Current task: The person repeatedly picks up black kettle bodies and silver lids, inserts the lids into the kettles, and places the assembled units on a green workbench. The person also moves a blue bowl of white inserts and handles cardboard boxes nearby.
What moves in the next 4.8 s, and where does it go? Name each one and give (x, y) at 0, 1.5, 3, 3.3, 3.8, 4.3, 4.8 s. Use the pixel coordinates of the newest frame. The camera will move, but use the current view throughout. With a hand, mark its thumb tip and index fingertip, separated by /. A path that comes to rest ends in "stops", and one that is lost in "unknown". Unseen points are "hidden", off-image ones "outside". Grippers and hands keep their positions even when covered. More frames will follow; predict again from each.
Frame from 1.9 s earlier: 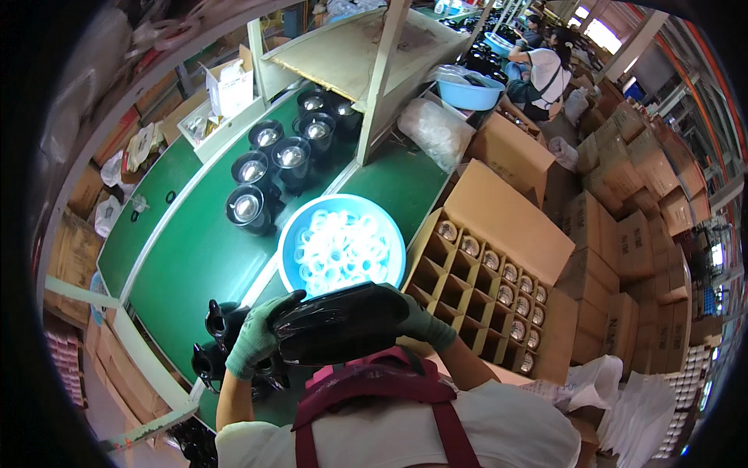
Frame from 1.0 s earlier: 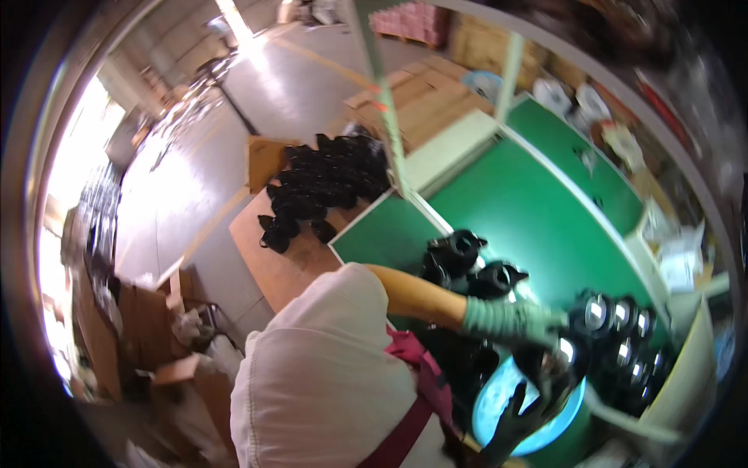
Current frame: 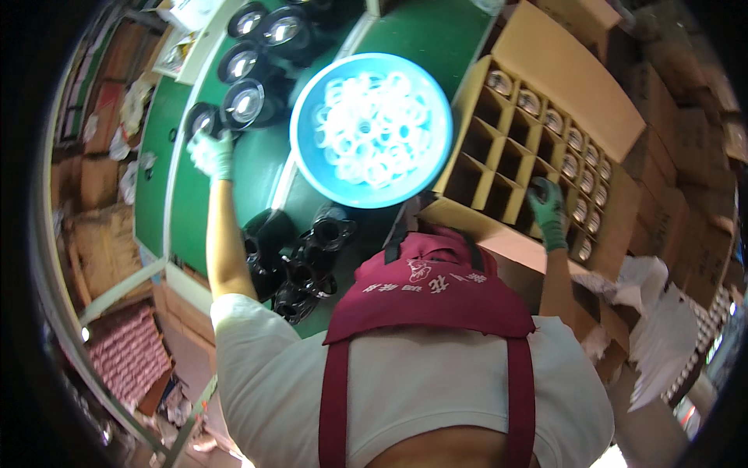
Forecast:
black kettle body: (332, 228) (332, 228) (307, 239) (363, 219) (317, 227) (238, 223) (237, 148)
silver flask liner: (539, 191) (534, 161) (441, 181) hidden hidden hidden (232, 152)
white sealing ring: hidden (420, 135) (420, 167) hidden hidden hidden hidden
left hand: (228, 130)/(208, 128) (419, 139)/(412, 132) (266, 248)/(264, 231) (319, 248)/(304, 217) (298, 274)/(282, 250) (264, 261)/(246, 253) (272, 245)/(253, 237)
right hand: (531, 193)/(539, 181) (552, 187)/(562, 167) (451, 205)/(454, 179) (383, 215)/(374, 183) (325, 237)/(293, 214) (265, 208)/(231, 190) (265, 167)/(243, 157)

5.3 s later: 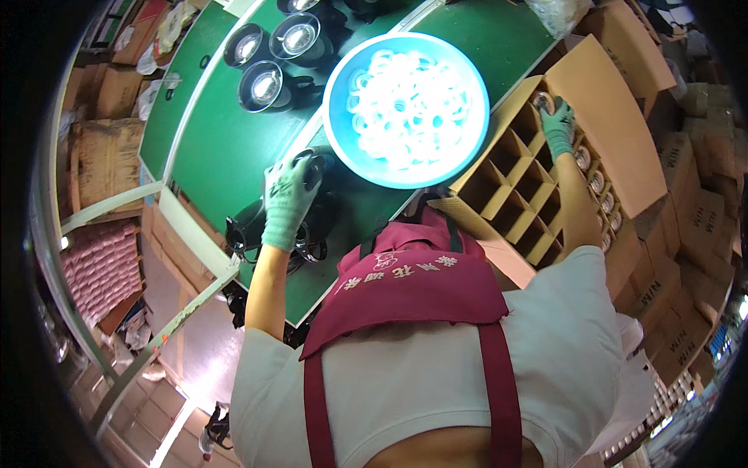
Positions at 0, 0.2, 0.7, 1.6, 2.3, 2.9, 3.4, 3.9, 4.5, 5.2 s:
black kettle body: (306, 178) (308, 177) (308, 177) (308, 177) (308, 177) (308, 177) (308, 177) (273, 168) (275, 214) (253, 215)
silver flask liner: (543, 104) (539, 101) (537, 100) (424, 152) (408, 152) (394, 174) (417, 162) (360, 143) hidden hidden
white sealing ring: hidden hidden (409, 114) (389, 154) (358, 165) (377, 158) (356, 140) (336, 123) hidden hidden
left hand: (321, 180)/(316, 162) (399, 143)/(391, 131) (420, 115)/(412, 112) (396, 158)/(394, 144) (350, 169)/(344, 153) (379, 198)/(353, 158) (320, 174)/(305, 148) (264, 175)/(254, 171) (263, 253)/(241, 233) (235, 248)/(218, 223)
right hand: (539, 103)/(554, 95) (534, 106)/(553, 100) (523, 105)/(555, 98) (464, 144)/(433, 133) (458, 145)/(428, 133) (444, 157)/(392, 165) (406, 202)/(401, 168) (311, 205)/(293, 176) (283, 216)/(259, 198) (275, 179)/(261, 152)

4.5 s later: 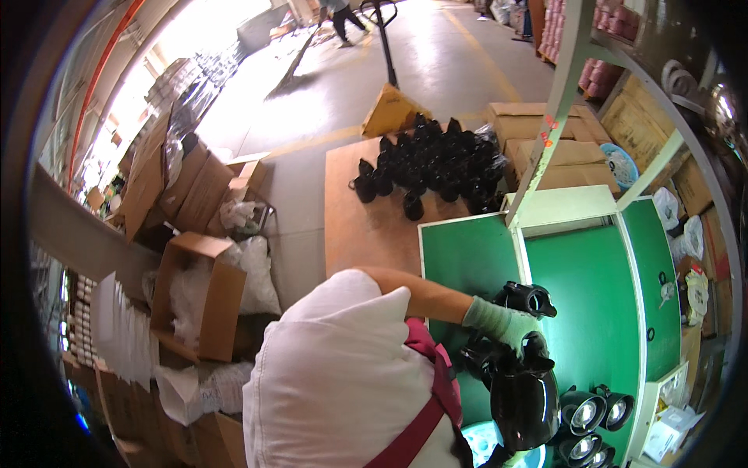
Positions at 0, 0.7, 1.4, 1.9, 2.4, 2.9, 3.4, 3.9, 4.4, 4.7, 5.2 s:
black kettle body: (524, 398) (541, 385) (622, 367) (615, 375) stops
black kettle body: (525, 301) (525, 301) (525, 301) (531, 304) (531, 303) (534, 305) (536, 308) (519, 349) (521, 357) stops
black kettle body: (479, 357) (479, 357) (479, 357) (485, 354) (483, 348) (491, 356) (492, 385) (485, 394) stops
left hand: (516, 365)/(543, 358) (542, 349)/(567, 349) (504, 342)/(532, 327) (508, 337)/(535, 310) (512, 333)/(539, 310) (507, 320)/(538, 311) (536, 327)/(547, 325) (499, 345)/(529, 367) outside (457, 467)/(474, 460) outside/(483, 460)
right hand: (517, 376)/(543, 368) (537, 416)/(559, 403) (613, 369)/(620, 361) (494, 344)/(529, 327) (493, 340)/(524, 325) (503, 362)/(527, 350) (509, 392)/(527, 393) (469, 443)/(488, 451) outside outside outside

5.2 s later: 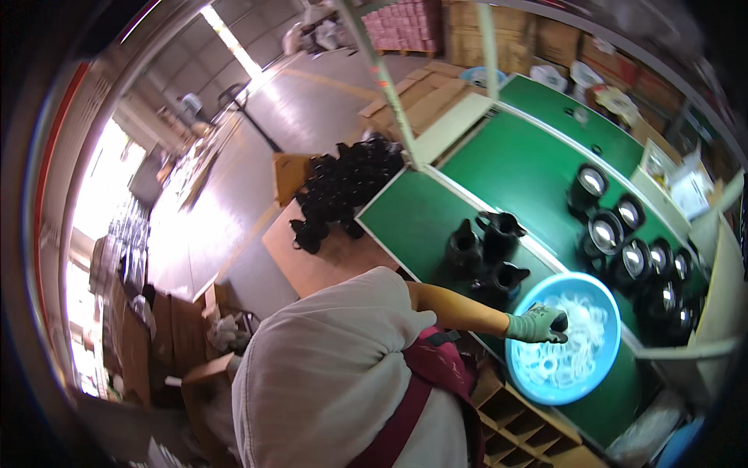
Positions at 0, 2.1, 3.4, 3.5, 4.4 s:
black kettle body: (500, 234) (502, 194) (516, 200) (545, 186) (579, 213)
silver flask liner: hidden (575, 257) (568, 187) (567, 182) (582, 208)
white sealing ring: (563, 324) (576, 229) hidden hidden hidden
left hand: (563, 340)/(560, 328) (477, 191)/(472, 179) (474, 213)/(473, 190) (462, 216)/(455, 194) (547, 316)/(557, 311)
right hand: (554, 428)/(563, 425) (580, 272)/(577, 258) (541, 235)/(549, 208) (554, 218)/(564, 197) outside

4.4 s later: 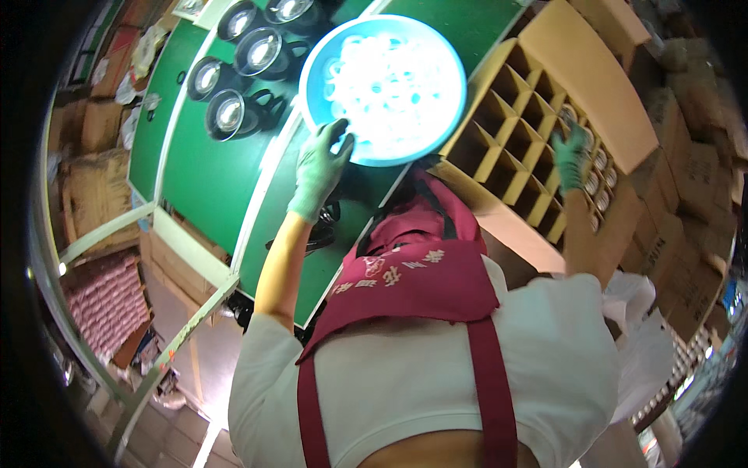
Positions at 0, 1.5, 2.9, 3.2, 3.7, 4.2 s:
black kettle body: (321, 220) (321, 220) (300, 202) (269, 226) (268, 202) (172, 169)
silver flask liner: (568, 117) (404, 137) (379, 90) (337, 136) (236, 145) (169, 160)
white sealing ring: hidden (353, 145) (352, 63) hidden hidden hidden
left hand: (353, 139)/(346, 124) (359, 164)/(341, 143) (287, 189)/(276, 186) (253, 241)/(252, 231) (253, 243)/(234, 229) (268, 238)/(251, 243)
right hand: (557, 130)/(568, 118) (448, 136)/(436, 117) (403, 106)/(385, 106) (301, 145)/(293, 136) (283, 145)/(274, 138) (200, 161)/(183, 156)

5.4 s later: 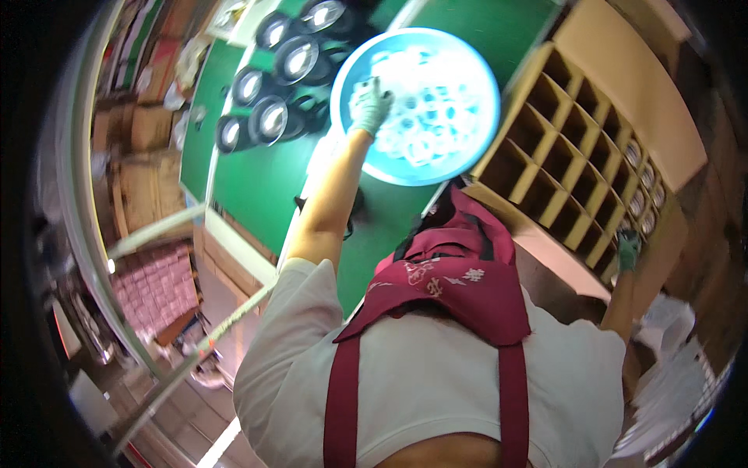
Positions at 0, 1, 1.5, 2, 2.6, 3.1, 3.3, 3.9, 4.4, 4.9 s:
black kettle body: (339, 207) (339, 207) (339, 207) (339, 207) (332, 210) (319, 256) (331, 242) (313, 238) (256, 189) (254, 193)
silver flask liner: (625, 228) (636, 208) (480, 156) (413, 177) (389, 182) (377, 211) (347, 205) (281, 191) (244, 184) (244, 189)
left hand: (388, 93)/(375, 79) (389, 105)/(380, 107) (381, 114)/(377, 108) (358, 172)/(356, 148) (318, 207)/(305, 205) (284, 274)/(287, 250) (305, 272)/(291, 239) (285, 255)/(284, 232) (337, 252)/(335, 251) (390, 273)/(387, 270)
right hand: (619, 228)/(624, 225) (619, 215)/(643, 196) (516, 159)/(501, 145) (441, 195)/(464, 131) (438, 172)/(412, 160) (392, 199)/(375, 176) (368, 225)/(341, 189) (345, 215)/(319, 184) (280, 183)/(258, 182) (329, 215)/(310, 215)

